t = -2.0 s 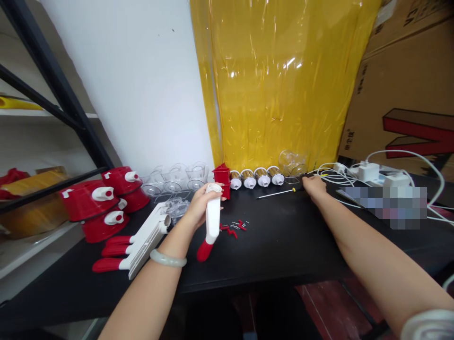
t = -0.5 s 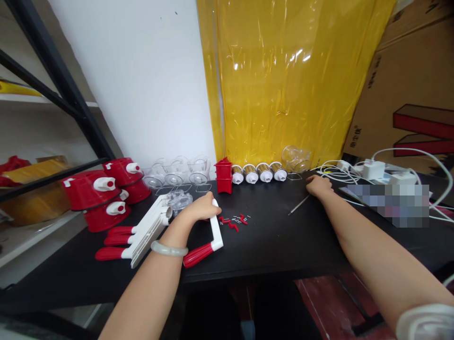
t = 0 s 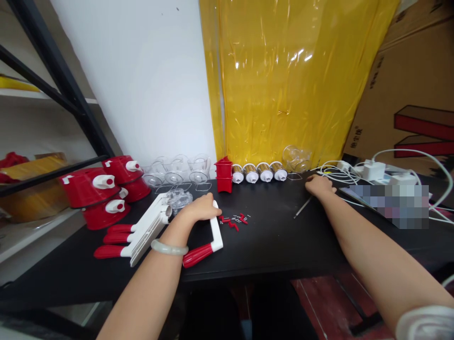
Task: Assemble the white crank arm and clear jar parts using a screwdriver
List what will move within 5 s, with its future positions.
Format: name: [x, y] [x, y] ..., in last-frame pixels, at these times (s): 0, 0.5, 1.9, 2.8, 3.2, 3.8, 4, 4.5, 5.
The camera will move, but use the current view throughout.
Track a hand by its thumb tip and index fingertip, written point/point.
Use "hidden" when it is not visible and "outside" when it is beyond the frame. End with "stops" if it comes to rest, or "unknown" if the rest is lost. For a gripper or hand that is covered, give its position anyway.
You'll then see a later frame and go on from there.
white crank arm with red grip: [215, 232] [216, 232] [208, 226] [206, 229] [206, 223] stops
black and yellow screwdriver: [310, 198] [312, 197] [302, 204] stops
clear plastic jar body: [296, 161] [296, 161] [302, 164] [262, 177] [251, 187] [244, 186] stops
clear plastic lid: [180, 197] [180, 197] [180, 197] [180, 197] [179, 197] [178, 197] [178, 197] [169, 183] [223, 137]
left hand: [218, 213]/[214, 206] [220, 208]/[216, 202] [219, 203]/[219, 195] [219, 207]/[217, 197] [205, 185]/[197, 179] [185, 197]/[170, 193] [184, 198]/[171, 192] [177, 190]/[164, 180] [225, 147]/[224, 137]
right hand: [308, 185]/[307, 179] [304, 179]/[311, 172] [299, 156]/[304, 155] [266, 168]/[267, 169] [255, 182]/[256, 182] [251, 186]/[251, 186] [252, 186]/[253, 186] [252, 186]/[253, 186] [234, 142]/[223, 136]

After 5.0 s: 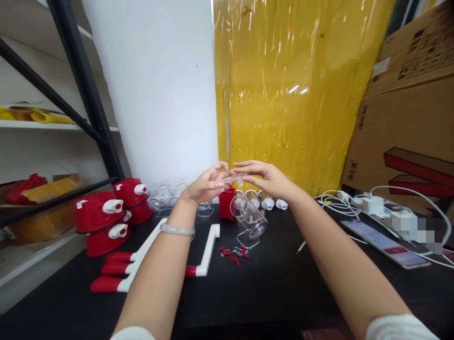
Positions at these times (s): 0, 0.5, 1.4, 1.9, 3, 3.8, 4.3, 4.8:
clear plastic lid: [233, 178] [240, 179] [251, 197] [253, 203] [252, 201] [252, 201] [252, 199] [254, 197]
left hand: [233, 185]/[232, 172] [247, 187]/[239, 176] [259, 208]/[252, 191] [260, 215]/[254, 196] [255, 209]/[256, 198] [254, 208]/[254, 197] [252, 207]/[255, 191] [253, 200]/[254, 186]
right hand: [242, 180]/[231, 174] [253, 186]/[245, 182] [261, 208]/[246, 190] [263, 212]/[248, 197] [262, 209]/[250, 200] [261, 210]/[252, 198] [259, 212]/[247, 194] [260, 212]/[246, 187]

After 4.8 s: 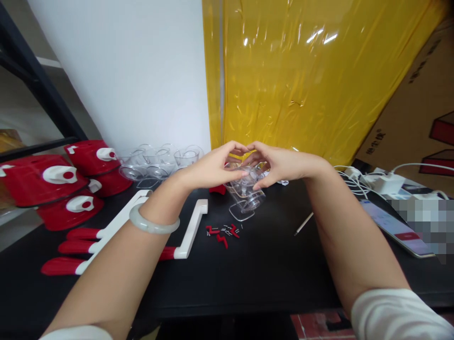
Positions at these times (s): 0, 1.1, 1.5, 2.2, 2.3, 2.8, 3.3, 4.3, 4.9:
left hand: [248, 175]/[251, 155] [250, 197]/[258, 167] [247, 191]/[256, 161] [245, 193]/[257, 167] [246, 194]/[258, 167] [246, 196]/[256, 168] [237, 135]/[242, 116] [240, 234]/[240, 232] [239, 229]/[236, 233]
right hand: [255, 191]/[240, 157] [252, 195]/[249, 168] [249, 190]/[249, 163] [248, 195]/[250, 168] [247, 195]/[250, 169] [248, 184]/[252, 160] [254, 232]/[249, 231] [242, 232]/[246, 232] [235, 227]/[245, 229]

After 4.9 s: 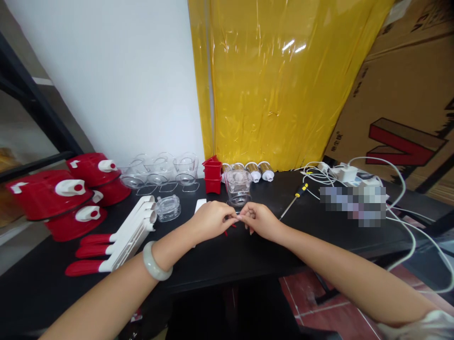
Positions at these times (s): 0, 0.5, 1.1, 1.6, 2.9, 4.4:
black and yellow screwdriver: [296, 197] [295, 197] [285, 168] [274, 178] [272, 180] [271, 181]
small metal screw: [238, 216] [231, 216] [221, 201] stops
left hand: [236, 219]/[233, 222] [229, 218]/[225, 226] [216, 203]/[218, 206] [218, 203]/[220, 203] stops
right hand: [232, 217]/[240, 219] [305, 192]/[294, 191] [292, 164]/[286, 159] [285, 172]/[276, 172] [282, 173]/[274, 173] [280, 175]/[274, 174]

